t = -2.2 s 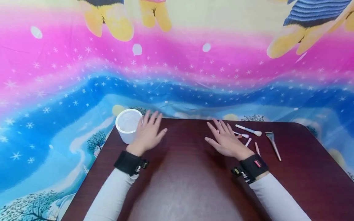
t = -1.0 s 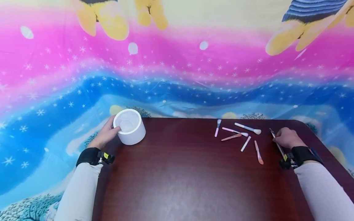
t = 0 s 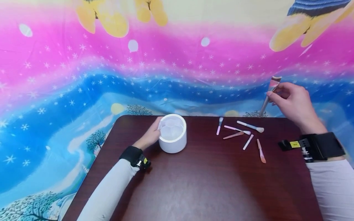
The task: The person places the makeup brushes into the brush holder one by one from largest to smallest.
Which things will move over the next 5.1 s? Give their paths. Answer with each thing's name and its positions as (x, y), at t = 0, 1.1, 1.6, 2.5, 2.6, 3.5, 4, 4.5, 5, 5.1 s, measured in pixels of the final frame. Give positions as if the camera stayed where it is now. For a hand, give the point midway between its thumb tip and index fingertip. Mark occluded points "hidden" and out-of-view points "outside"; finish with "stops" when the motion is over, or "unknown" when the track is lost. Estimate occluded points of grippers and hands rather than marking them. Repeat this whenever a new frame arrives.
white round brush holder: (173, 133) (201, 141) stops
large bronze flat brush: (269, 95) (216, 110) (210, 125) (205, 121) stops
white fluffy brush: (251, 126) (251, 126) (251, 126) (251, 126) (251, 126) (258, 135) (262, 123) (252, 111) (233, 110) (229, 110)
left hand: (167, 123) (198, 127) stops
right hand: (272, 92) (220, 107) (216, 115) (256, 114) (255, 118) (260, 132) (265, 124) (253, 111) (234, 111) (230, 112)

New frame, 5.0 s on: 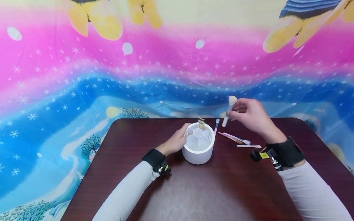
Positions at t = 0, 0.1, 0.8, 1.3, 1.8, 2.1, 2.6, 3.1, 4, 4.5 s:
white fluffy brush: (229, 111) (225, 111) (209, 126) (203, 127) stops
pink brush with pink-white bristles: (237, 138) (237, 138) (237, 138) (237, 138) (237, 138) (237, 138) (235, 137) (237, 134) (232, 128) (229, 112)
right hand: (230, 112) (226, 113) (210, 125) (220, 120) (234, 122) (237, 129) (239, 139) (243, 133) (234, 130) (229, 115)

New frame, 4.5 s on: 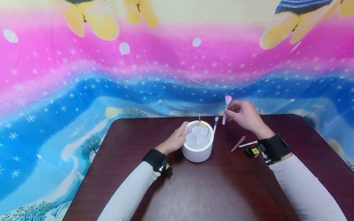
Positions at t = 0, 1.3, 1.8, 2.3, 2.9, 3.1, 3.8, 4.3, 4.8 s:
pink brush with pink-white bristles: (226, 110) (206, 130) stops
pink brush with blue ferrule: (215, 125) (215, 125) (215, 125) (215, 125) (225, 119) (229, 113) (222, 116) (215, 124) (212, 128)
right hand: (227, 113) (219, 122) (223, 122) (219, 127) (227, 121) (230, 114) (222, 117) (216, 126) (214, 131)

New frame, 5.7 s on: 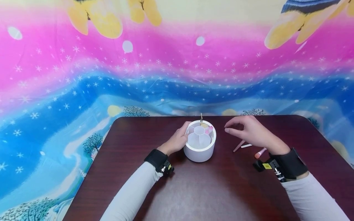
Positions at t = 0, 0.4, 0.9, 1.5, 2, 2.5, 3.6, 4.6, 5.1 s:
pink brush with orange bristles: (261, 152) (261, 152) (261, 152) (262, 154) (254, 154) (241, 145) (217, 134) (203, 139) (203, 139)
right hand: (228, 130) (238, 133) (253, 144) (266, 154) (257, 156) (242, 149) (219, 135) (226, 133) (243, 135)

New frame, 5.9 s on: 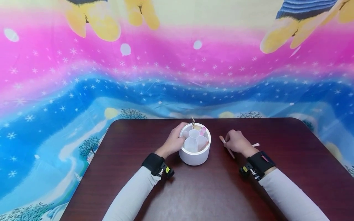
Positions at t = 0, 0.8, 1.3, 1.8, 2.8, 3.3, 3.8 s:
slim dusty-rose brush: (227, 147) (211, 125) (206, 127) (205, 134) stops
small thin white brush: (255, 145) (255, 145) (255, 145) (255, 145) (247, 146) (228, 140) (219, 125)
right hand: (228, 146) (213, 124) (208, 126) (212, 126) (253, 147) (232, 141) (224, 124)

